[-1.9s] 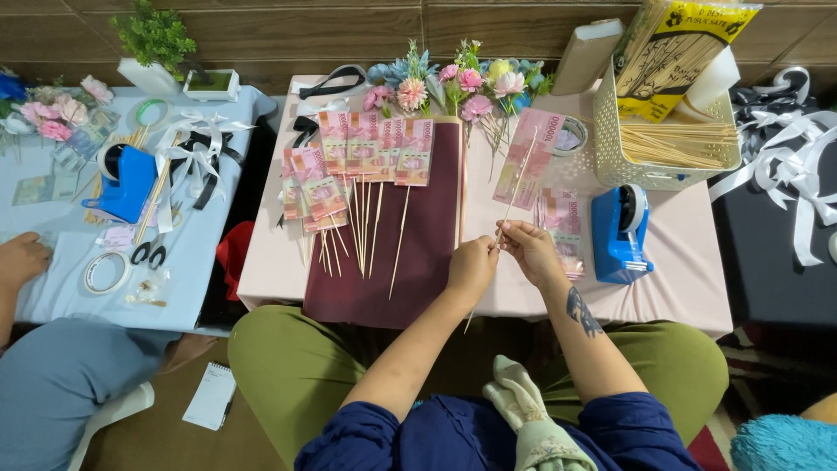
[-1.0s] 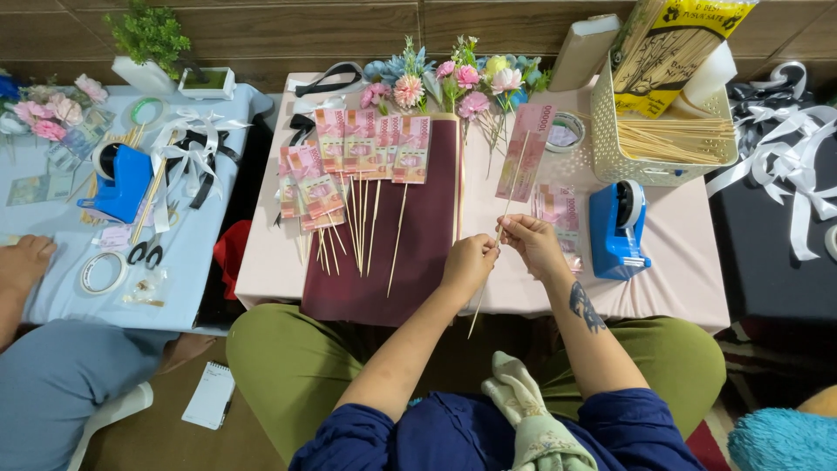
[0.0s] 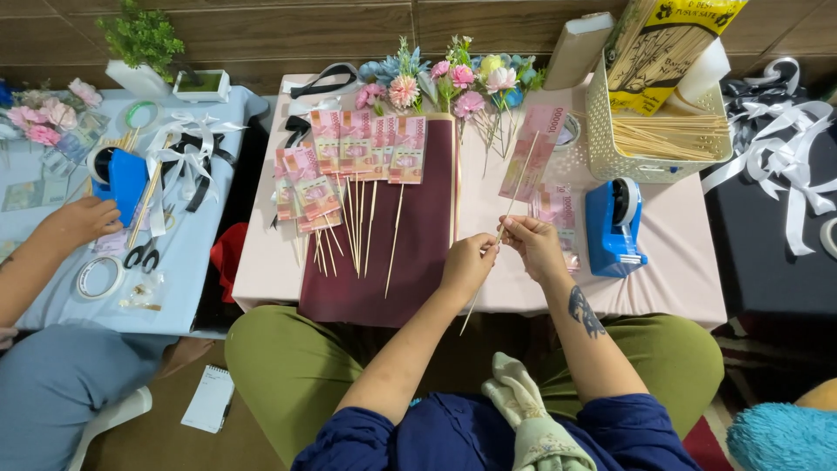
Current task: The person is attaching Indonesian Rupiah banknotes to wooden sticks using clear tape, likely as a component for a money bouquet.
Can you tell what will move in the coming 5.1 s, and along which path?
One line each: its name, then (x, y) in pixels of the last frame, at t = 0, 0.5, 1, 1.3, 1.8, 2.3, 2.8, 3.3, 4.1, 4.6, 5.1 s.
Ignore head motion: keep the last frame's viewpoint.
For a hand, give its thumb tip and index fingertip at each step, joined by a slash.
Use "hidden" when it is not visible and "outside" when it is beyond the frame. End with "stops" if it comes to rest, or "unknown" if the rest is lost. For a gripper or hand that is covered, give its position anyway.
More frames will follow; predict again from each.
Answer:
pink banknote on wooden sticks: (531, 156) (535, 152) (536, 156) (527, 154) (532, 158) (535, 162) (532, 161) (538, 163) (546, 167) (557, 175) (548, 163)
right hand: (507, 220)/(504, 219) (508, 220)/(506, 220) (536, 219)/(538, 214) (647, 243)/(647, 245) (642, 253)/(636, 255) (649, 270)/(645, 272) (588, 270)/(589, 269) (508, 236)/(506, 233) (513, 235)/(508, 234) (511, 240)/(504, 237) (515, 244)/(516, 241)

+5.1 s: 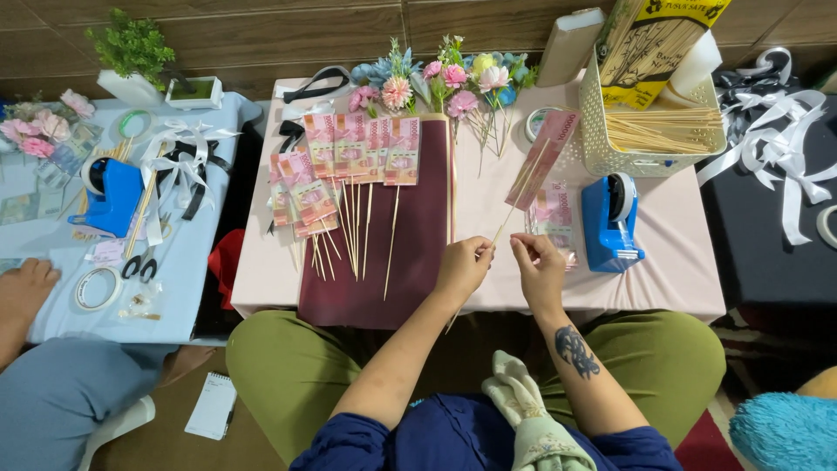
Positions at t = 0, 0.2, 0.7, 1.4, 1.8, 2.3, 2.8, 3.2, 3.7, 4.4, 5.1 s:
pink banknote on wooden sticks: (543, 160) (546, 162) (555, 167) (566, 152) (575, 151) (558, 138) (562, 139) (563, 137) (560, 137) (569, 143) (571, 145)
right hand: (512, 242)/(512, 238) (509, 239)/(508, 234) (512, 225)/(502, 233) (513, 223)/(514, 231) (517, 219)/(516, 225) (638, 241)/(639, 241) (637, 248)/(635, 249) (643, 264)/(637, 266) (584, 271)/(584, 267) (508, 241)/(506, 239) (521, 236)/(522, 232)

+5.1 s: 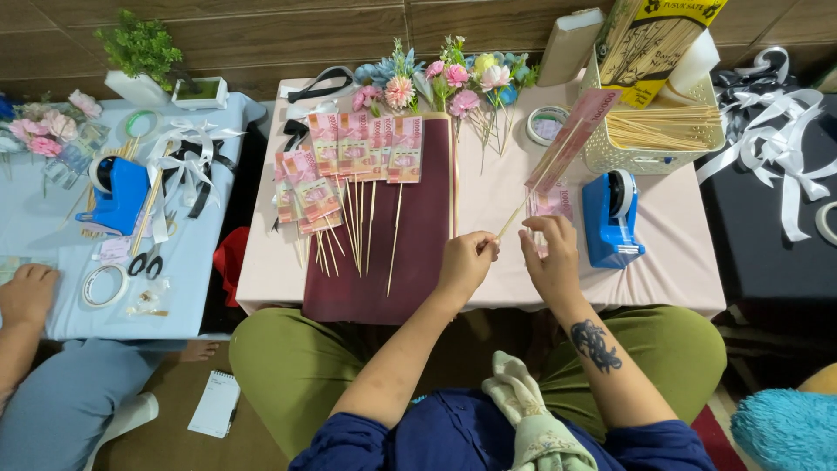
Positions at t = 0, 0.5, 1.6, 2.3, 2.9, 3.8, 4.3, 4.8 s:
pink banknote on wooden sticks: (572, 141) (580, 143) (567, 145) (559, 144) (410, 147) (402, 149) stops
pink banknote in clear sleeve: hidden hidden hidden hidden (554, 220) (529, 223) (498, 217) (489, 213)
left hand: (495, 246)/(501, 245) (499, 246)/(504, 246) (497, 254)/(503, 254) (490, 261)/(498, 257) (406, 244)/(412, 248) (510, 224)/(489, 215) (485, 217)/(480, 203) (475, 210)/(471, 196)
right hand: (523, 231)/(523, 226) (512, 238)/(507, 233) (497, 237)/(499, 244) (488, 247)/(492, 253) (555, 265)/(551, 236) (538, 243)/(550, 232) (695, 130)/(696, 131) (716, 122)/(719, 123)

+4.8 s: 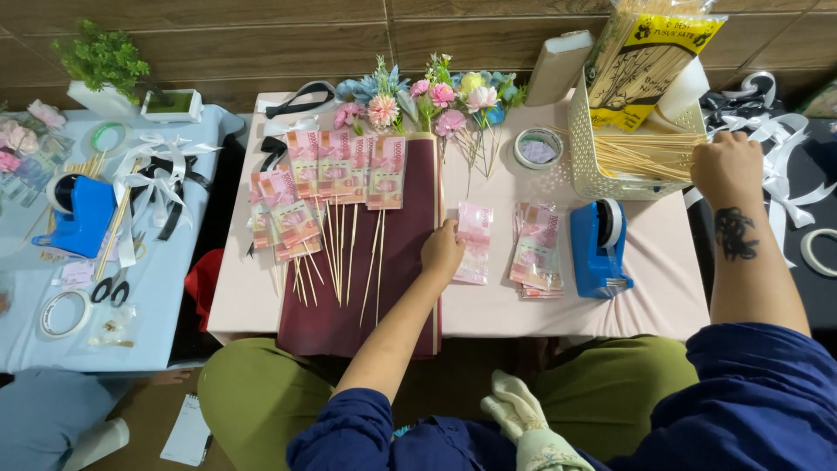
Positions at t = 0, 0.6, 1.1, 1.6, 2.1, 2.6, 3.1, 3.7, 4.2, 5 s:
wooden skewer: hidden (490, 264) (463, 262) (465, 269) stops
left hand: (458, 241)/(454, 226) (463, 257)/(469, 261) (463, 289)/(460, 286) (458, 287)/(459, 291) (456, 287)/(458, 290) (457, 287)/(458, 291) (460, 290)/(458, 290) (460, 287)/(456, 284) (459, 288)/(456, 286) (452, 294)/(454, 294)
right hand: (699, 159)/(702, 159) (522, 226)/(516, 224) (526, 240)/(524, 233) (625, 283)/(619, 281) (622, 281)/(617, 282) (627, 298)/(619, 301) (516, 262)/(518, 260) (475, 231)/(474, 229) (470, 245)/(464, 238) (628, 269)/(630, 272)

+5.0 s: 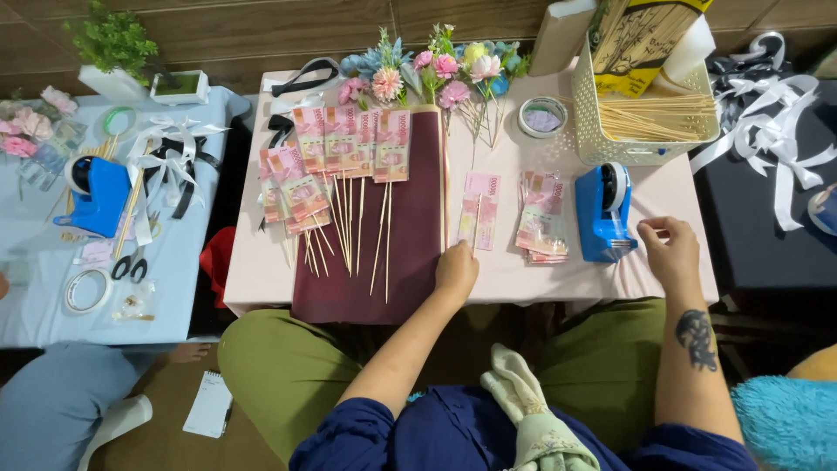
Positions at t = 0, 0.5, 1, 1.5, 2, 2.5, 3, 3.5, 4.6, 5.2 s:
pink banknote in clear sleeve: (479, 211) (479, 211) (479, 211) (479, 211) (479, 211) (479, 211) (484, 211) (487, 205) (521, 131) (420, 114)
wooden skewer: (475, 233) (477, 236) (476, 237) (475, 238) (474, 237) (474, 236) (477, 241) (484, 236) (507, 168) (435, 151)
wooden skewer: hidden hidden hidden hidden hidden hidden hidden hidden (490, 268) (504, 207)
left hand: (466, 258)/(467, 258) (470, 260)/(469, 262) (469, 261)/(469, 263) (468, 261)/(468, 262) (473, 263)/(466, 256) (471, 263)/(465, 255) (474, 266)/(469, 264) (480, 268)/(485, 267) (491, 224)/(492, 217) (451, 200)/(453, 197)
right hand: (642, 228)/(644, 231) (634, 242)/(631, 244) (631, 260)/(624, 261) (508, 243)/(509, 240) (481, 246)/(484, 242) (479, 248)/(479, 244) (594, 151)/(590, 148) (697, 122)/(706, 131) (499, 215)/(498, 210) (560, 231)/(563, 229)

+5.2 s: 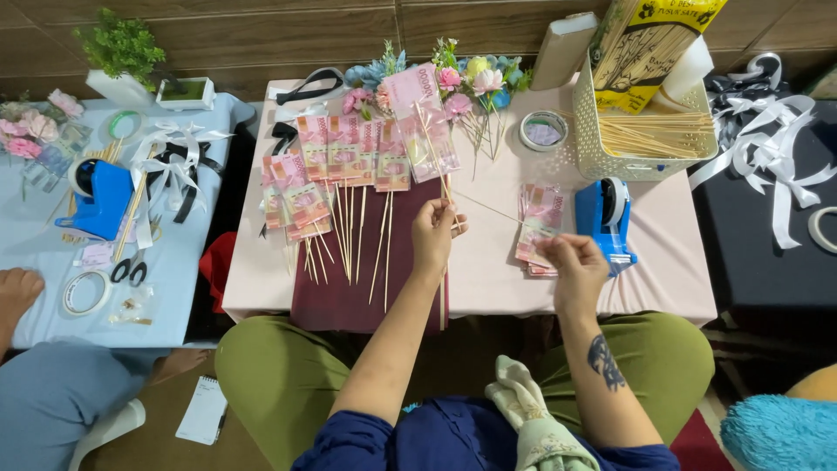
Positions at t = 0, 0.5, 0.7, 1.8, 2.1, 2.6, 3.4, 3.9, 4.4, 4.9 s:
pink banknote in clear sleeve: (421, 123) (396, 127) (410, 127) (528, 140) (547, 136) (564, 147) (547, 158) (562, 164) stops
wooden skewer: (435, 160) (421, 166) (430, 165) (514, 177) (529, 177) (537, 189) (525, 197) (536, 198) stops
wooden skewer: (504, 216) (465, 237) (464, 240) (486, 293) (481, 288) (473, 283) (492, 246) (500, 244) stops
left hand: (451, 208)/(453, 205) (444, 202)/(439, 198) (447, 204)/(444, 197) (496, 250)/(501, 240) (494, 245)/(499, 238) (489, 252)/(493, 243) (490, 250)/(491, 245) (494, 256)/(497, 250) (494, 260)/(497, 253) (494, 264)/(494, 257)
right hand: (559, 240)/(561, 238) (492, 289)/(494, 287) (485, 293)/(487, 291) (505, 233)/(499, 231) (503, 229)/(500, 230) (513, 218)/(509, 218) (506, 230)/(503, 229) (513, 231)/(508, 229) (513, 235)/(505, 232) (510, 238)/(502, 237)

